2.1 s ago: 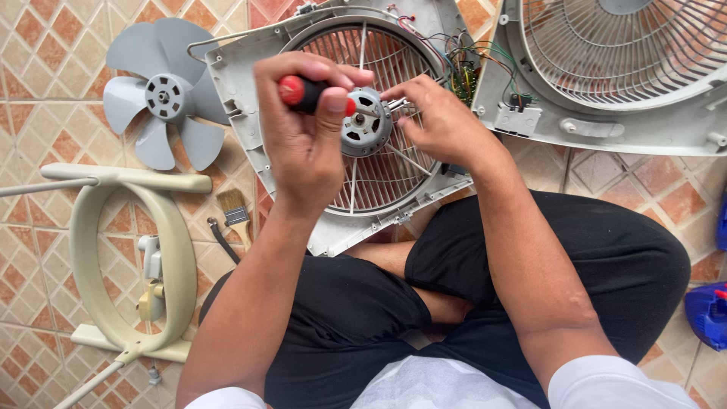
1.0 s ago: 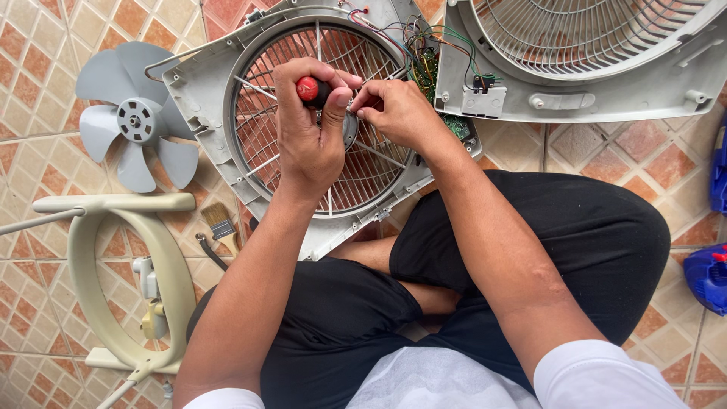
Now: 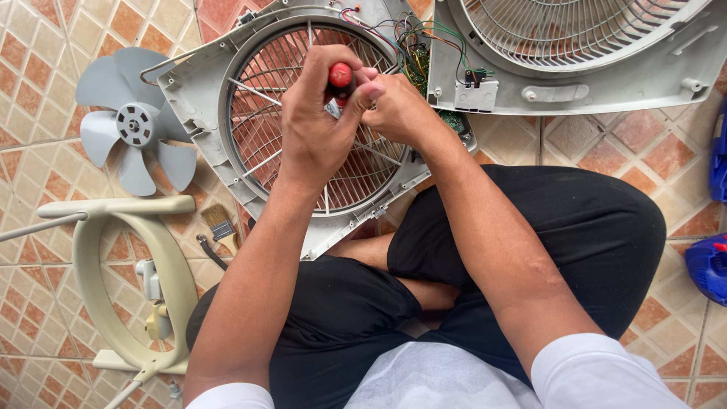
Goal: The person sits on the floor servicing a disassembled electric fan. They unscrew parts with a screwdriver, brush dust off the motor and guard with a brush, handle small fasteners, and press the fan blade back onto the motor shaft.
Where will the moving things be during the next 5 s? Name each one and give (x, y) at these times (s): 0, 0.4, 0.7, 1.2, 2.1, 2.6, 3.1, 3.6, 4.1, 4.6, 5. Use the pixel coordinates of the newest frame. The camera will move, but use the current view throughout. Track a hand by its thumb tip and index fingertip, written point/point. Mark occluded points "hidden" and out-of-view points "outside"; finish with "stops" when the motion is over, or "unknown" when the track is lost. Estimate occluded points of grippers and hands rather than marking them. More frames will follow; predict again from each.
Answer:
left hand: (383, 83)/(357, 63) (351, 91)/(349, 61) (352, 101)/(334, 78) (363, 91)/(330, 78) (349, 90)/(329, 76) (332, 108)/(321, 96) (337, 113)/(328, 110) (336, 116)/(328, 114) (324, 119)/(316, 118) (331, 129)/(325, 125) (325, 126)/(322, 123)
right hand: (359, 108)/(356, 91) (350, 102)/(353, 89) (337, 111)/(327, 86) (346, 107)/(335, 87) (348, 100)/(348, 95) (340, 108)/(344, 98) (348, 109)/(349, 98) (347, 110)/(345, 99) (343, 111)/(339, 104) (343, 113)/(337, 100) (340, 104)/(342, 102)

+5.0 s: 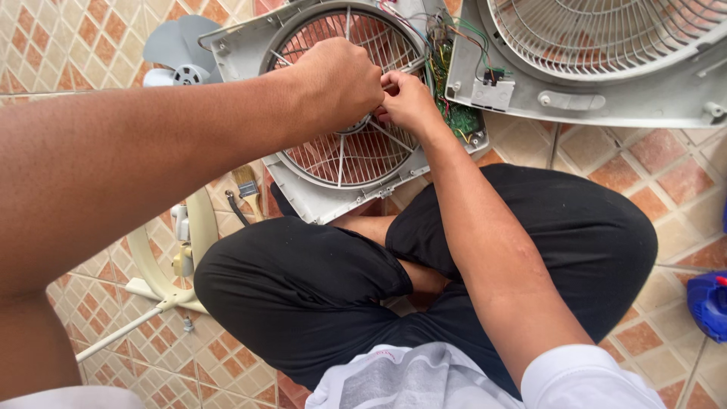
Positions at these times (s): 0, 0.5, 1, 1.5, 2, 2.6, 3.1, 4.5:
left hand: (346, 103)/(344, 101) (355, 108)/(355, 100) (366, 106)/(355, 88) (344, 115)/(337, 111) (335, 121)/(339, 106) (345, 96)/(341, 92) (348, 100)/(346, 90) (276, 104)/(277, 86)
right hand: (365, 86)/(367, 84) (355, 88)/(362, 86) (360, 80)/(358, 84) (361, 80)/(357, 78) (355, 78)/(357, 80) (363, 83)/(361, 84) (367, 84)/(366, 92) (384, 90)/(385, 96)

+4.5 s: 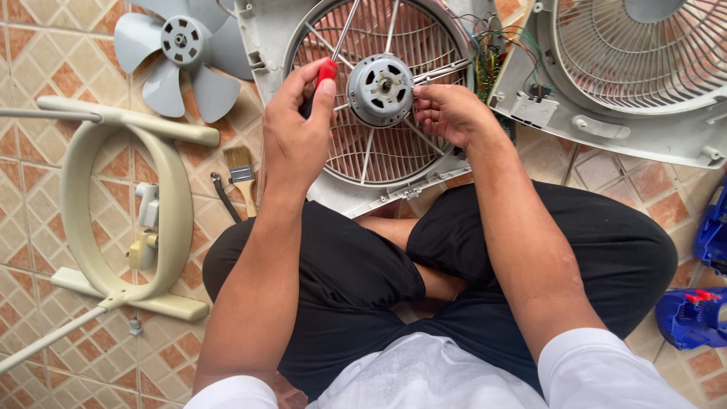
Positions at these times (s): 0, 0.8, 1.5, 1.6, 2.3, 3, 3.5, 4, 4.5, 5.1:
red and black screwdriver: (327, 70) (417, 150) (452, 129) (451, 126) (485, 154) (262, 182) (278, 162) (270, 152) (260, 158) (246, 166)
wooden-handled paintbrush: (242, 177) (242, 177) (242, 177) (242, 177) (242, 177) (242, 177) (247, 176) (223, 172) (276, 121) (330, 63)
left hand: (330, 82)/(330, 63) (438, 204)/(412, 134) (474, 132)/(434, 113) (474, 126)/(432, 109) (474, 142)/(424, 121) (274, 205)/(251, 172) (256, 186)/(241, 184) (232, 182)/(231, 185) (261, 127)/(253, 113) (324, 30)/(317, 24)
right hand: (415, 89)/(415, 95) (440, 173)/(429, 147) (438, 148)/(443, 129) (435, 145)/(442, 128) (467, 164)/(472, 141) (292, 202)/(288, 185) (270, 171)/(277, 153) (259, 165)/(260, 134) (306, 186)/(307, 164) (379, 54)/(372, 36)

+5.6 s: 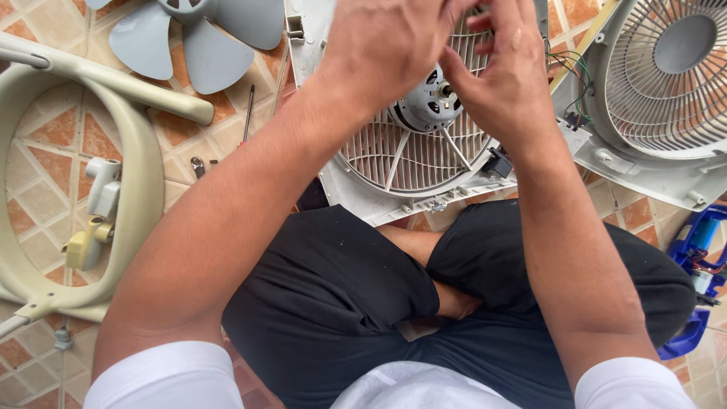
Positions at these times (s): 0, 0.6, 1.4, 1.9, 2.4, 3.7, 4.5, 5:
wooden-handled paintbrush: (398, 99) (409, 147) (445, 147) (425, 121) (396, 40) (464, 25) (494, 93) (484, 109)
right hand: (451, 46)/(465, 9) (418, 175)/(411, 165) (439, 165)/(436, 159) (422, 120)/(429, 113) (400, 38)/(411, 31) outside (526, 63)/(509, 83) (505, 80)/(490, 95)

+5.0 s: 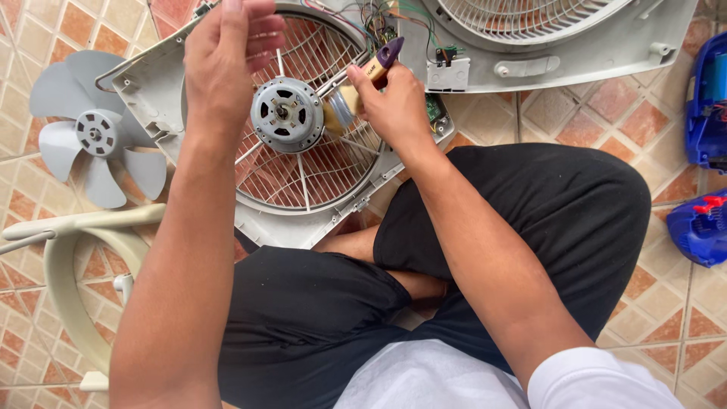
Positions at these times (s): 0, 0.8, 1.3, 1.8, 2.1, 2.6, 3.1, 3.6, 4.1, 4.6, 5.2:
wooden-handled paintbrush: (357, 93) (339, 111) (329, 117) (283, 167) (294, 158) (268, 87) (319, 49) (369, 97) (369, 119) (348, 89) (353, 140)
left hand: (230, 0)/(268, 9) (188, 102)/(224, 86) (176, 100)/(208, 81) (159, 108)/(188, 90) (154, 110)/(182, 92) (164, 111)/(194, 115) (187, 120)/(202, 119) (178, 106)/(204, 107) (256, 108)/(268, 95) (349, 142)/(349, 108) (268, 111)/(274, 88)
right hand: (349, 62)/(356, 77) (334, 78)/(343, 89) (316, 107)/(333, 106) (283, 189)/(273, 176) (295, 175)/(291, 163) (274, 89)/(280, 79) (322, 29)/(332, 20) (383, 87)/(382, 88) (384, 102)/(380, 110) (352, 84)/(348, 79) (347, 144)/(347, 142)

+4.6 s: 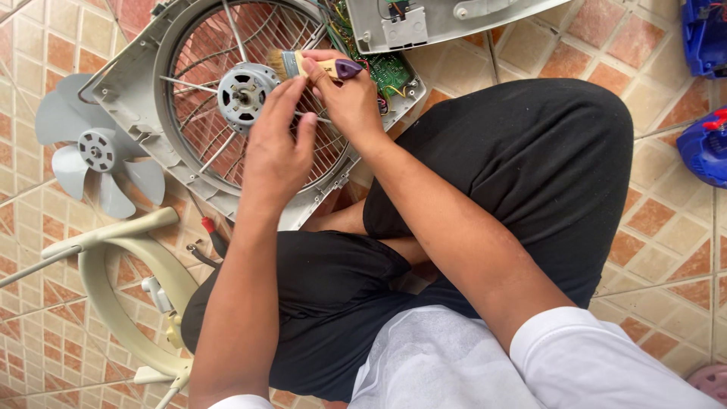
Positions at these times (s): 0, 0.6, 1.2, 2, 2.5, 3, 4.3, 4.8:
wooden-handled paintbrush: (309, 65) (319, 115) (319, 114) hidden hidden (157, 130) hidden (321, 36)
left hand: (310, 116)/(303, 82) (218, 97)/(220, 73) (103, 127)/(98, 99) (195, 114)/(194, 107) (242, 119)/(236, 106) (331, 167)/(324, 163) (340, 178)/(343, 169) (356, 185)/(350, 180)
right hand: (310, 59)/(308, 55) (313, 120)/(315, 118) (317, 113)/(324, 100) unknown

